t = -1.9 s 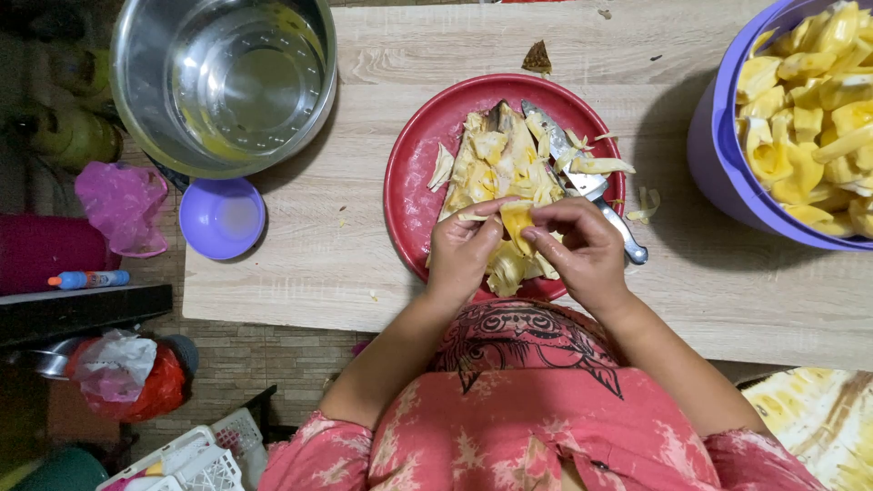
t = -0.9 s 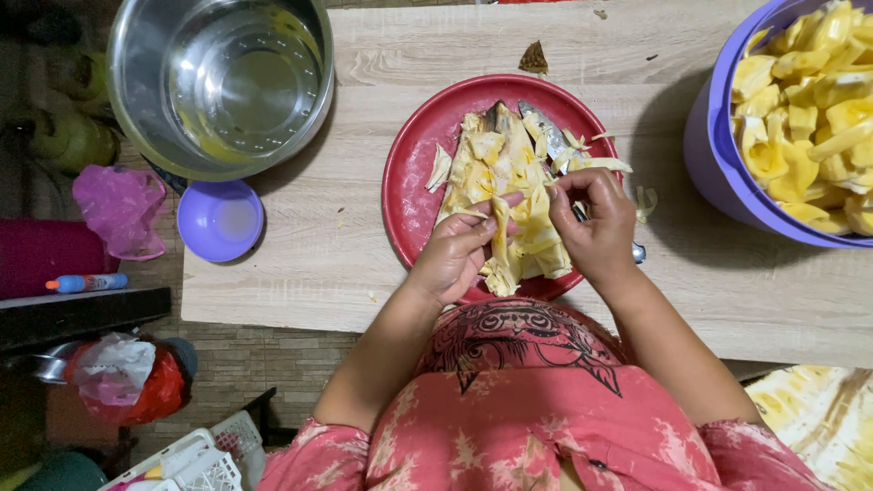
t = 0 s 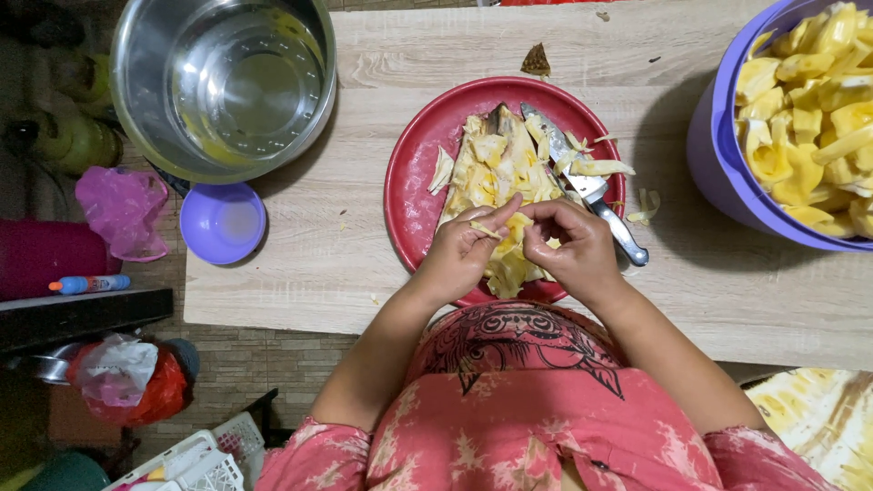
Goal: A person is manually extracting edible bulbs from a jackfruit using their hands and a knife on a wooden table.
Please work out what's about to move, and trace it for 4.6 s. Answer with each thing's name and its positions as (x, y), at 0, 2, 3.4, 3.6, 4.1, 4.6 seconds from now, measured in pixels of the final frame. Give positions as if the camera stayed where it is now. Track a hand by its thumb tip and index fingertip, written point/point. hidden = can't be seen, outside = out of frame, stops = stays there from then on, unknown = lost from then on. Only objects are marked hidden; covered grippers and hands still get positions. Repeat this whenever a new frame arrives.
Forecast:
jackfruit wedge with rind: (499, 175) (499, 175) (499, 175) (499, 175) (490, 193) (482, 176)
yellow jackfruit bulb: hidden hidden (505, 225) (497, 230) (427, 217) (436, 236)
left hand: (504, 229)/(520, 197) (450, 225)/(440, 205) (515, 245)/(500, 210) (515, 241)/(499, 213) (436, 224)/(422, 211) (462, 255)/(443, 216)

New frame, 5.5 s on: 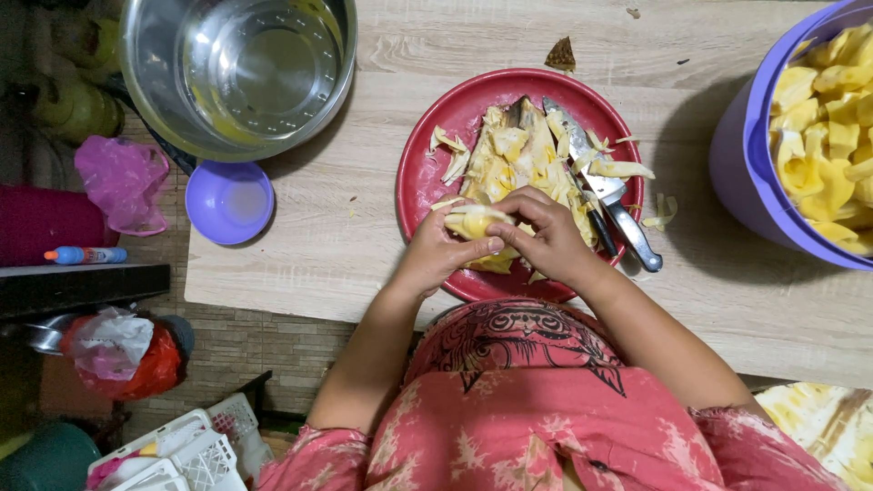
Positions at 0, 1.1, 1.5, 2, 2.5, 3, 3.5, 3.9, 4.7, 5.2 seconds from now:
small black-handled knife: (597, 222) (597, 222) (597, 222) (597, 222) (597, 222) (597, 222) (597, 222) (597, 222) (576, 205) (563, 193)
yellow jackfruit bulb: (472, 221) (465, 209) (494, 208) (500, 210) (496, 212) (491, 227) (493, 226) (495, 232) (478, 231) (506, 228)
left hand: (500, 245)/(480, 210) (448, 206)/(455, 187) (466, 203)/(479, 188) (492, 224)/(497, 195) (482, 214)/(491, 181) (477, 205)/(495, 205) (477, 205)/(489, 197) (471, 205)/(485, 205) (465, 200)/(488, 222) (482, 198)/(525, 211)
right hand: (492, 223)/(492, 208) (555, 175)/(558, 162) (515, 209)/(514, 199) (511, 218)/(516, 199) (528, 209)/(522, 182) (556, 186)/(559, 156) (509, 212)/(508, 203) (512, 212)/(509, 211) (595, 234)/(602, 218) (544, 230)/(556, 222)

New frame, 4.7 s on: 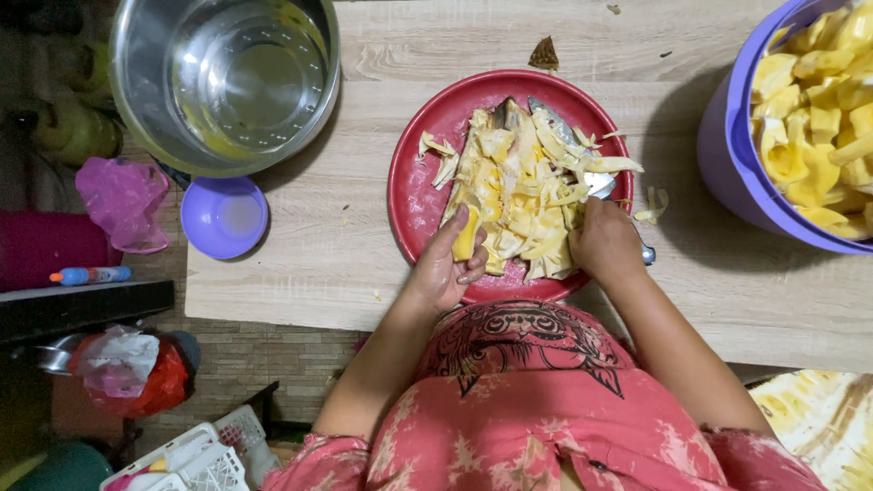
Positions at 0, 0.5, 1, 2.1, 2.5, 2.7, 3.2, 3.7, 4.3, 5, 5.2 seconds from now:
small black-handled knife: (562, 203) (548, 192) (560, 190) (510, 256) (511, 264) (513, 266) (512, 258) (530, 250) (496, 261) (586, 189) (572, 191)
yellow jackfruit bulb: (465, 235) (491, 230) (495, 231) (485, 241) (488, 244) (495, 249) (505, 267) (496, 225) (483, 230) (498, 257) (487, 243)
left hand: (449, 205)/(475, 225) (466, 202)/(510, 212) (519, 241)/(507, 220) (504, 268)/(504, 230) (500, 265)/(498, 235) (499, 269)/(502, 249) (506, 271)/(510, 256) (489, 238)/(488, 203) (450, 211)/(484, 201) (478, 226)/(521, 225) (464, 217)/(496, 207)
right hand: (585, 230)/(591, 214) (530, 230)/(542, 221) (532, 219)/(538, 220) (537, 270)/(511, 235) (531, 275)/(504, 237) (528, 278)/(504, 241) (533, 269)/(511, 246) (545, 253)/(527, 243) (515, 271)/(498, 237) (578, 189)/(571, 170) (563, 215)/(557, 180)

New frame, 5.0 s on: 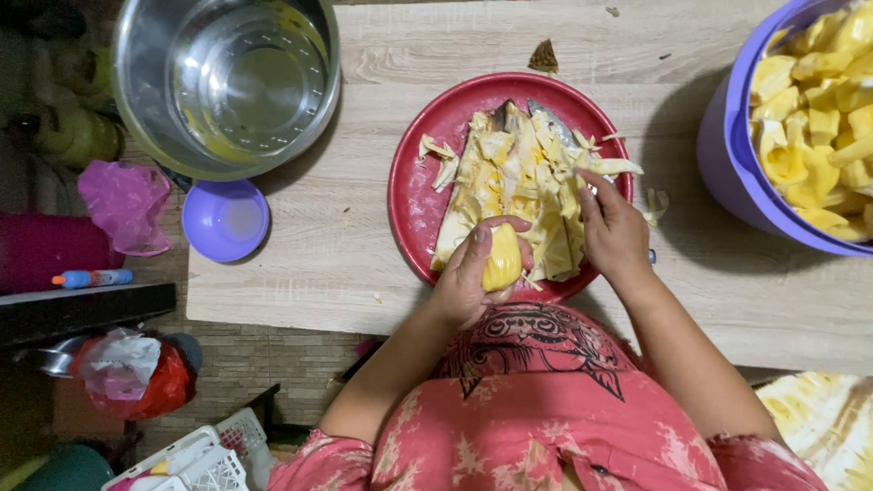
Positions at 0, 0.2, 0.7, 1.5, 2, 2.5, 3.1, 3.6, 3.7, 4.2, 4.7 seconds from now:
small black-handled knife: (589, 188) (576, 190) (540, 196) (549, 197) (562, 220) stops
jackfruit wedge with rind: (516, 184) (516, 184) (516, 184) (516, 184) (516, 184) (516, 184) (502, 170) (494, 168) (490, 163) (490, 168) (484, 169)
yellow jackfruit bulb: (501, 256) (490, 242) (490, 224) (487, 208) outside hidden hidden hidden hidden hidden hidden
left hand: (481, 225)/(523, 224) (467, 216)/(498, 206) (460, 199)/(484, 192) (467, 197)/(472, 185) (477, 217)/(479, 198) (486, 229)/(492, 201) (471, 204)/(483, 193) (463, 198)/(476, 186) (460, 200)/(477, 187) (478, 193)/(483, 184) (473, 211)/(476, 178)
right hand: (581, 188)/(574, 170) (566, 215)/(560, 179) (503, 254)/(511, 217) (550, 226)/(548, 187) (853, 102)/outside (512, 229)/(509, 212) (475, 227)/(496, 205) (467, 219)/(495, 201) (470, 211)/(495, 201) (481, 213)/(490, 205) (485, 231)/(482, 214)

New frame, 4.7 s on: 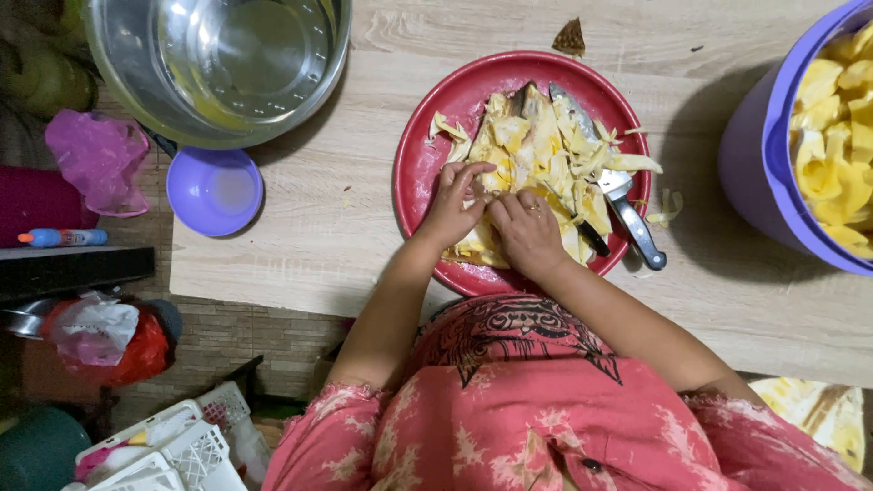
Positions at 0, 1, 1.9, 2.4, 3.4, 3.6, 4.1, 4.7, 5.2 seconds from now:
jackfruit wedge with rind: (524, 166) (525, 182) (544, 192) (548, 188) (544, 184) (544, 183) (543, 181) (557, 175) (552, 179)
left hand: (485, 201)/(492, 166) (494, 192)/(496, 163) (512, 199)/(508, 160) (511, 189)/(508, 150) (489, 215)/(496, 193) (494, 222)/(498, 198) (503, 252)/(519, 209) (526, 242)/(525, 215) (526, 233)/(523, 219)
right hand: (495, 221)/(494, 204) (487, 228)/(486, 227) (501, 243)/(504, 242) (520, 254)/(515, 239) (495, 233)/(496, 227) (515, 229)/(515, 207) (526, 236)/(529, 213) (528, 213)/(534, 207) (535, 203)/(540, 201)

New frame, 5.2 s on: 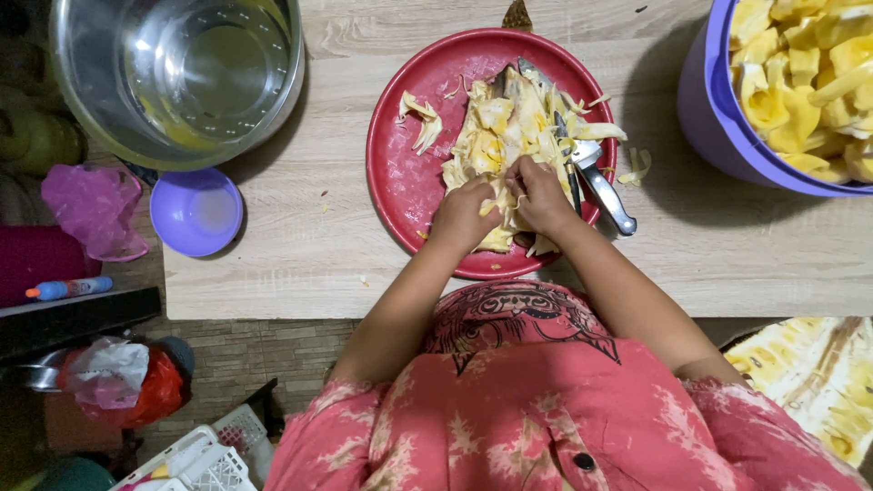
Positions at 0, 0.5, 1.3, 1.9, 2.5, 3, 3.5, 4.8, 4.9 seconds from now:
jackfruit wedge with rind: (507, 150) (506, 149) (490, 165) (503, 149) stops
yellow jackfruit bulb: (491, 205) (499, 206) (428, 210) (459, 200) (428, 194) (455, 215) (461, 196) (486, 173) (477, 189)
left hand: (498, 211)/(494, 199) (487, 214)/(499, 201) (442, 211)/(432, 189) (470, 206)/(461, 181) (415, 182)/(426, 166) (422, 184)/(441, 185) (428, 171)/(443, 172) (488, 193)/(484, 158) (485, 197)/(482, 158)
right hand: (504, 182)/(509, 178) (504, 180)/(509, 175) (504, 182)/(509, 177) (485, 192)/(486, 190) (522, 176)/(524, 173) (473, 209)/(470, 192) (480, 204)/(483, 185) (494, 185)/(492, 191) (497, 185)/(493, 194)

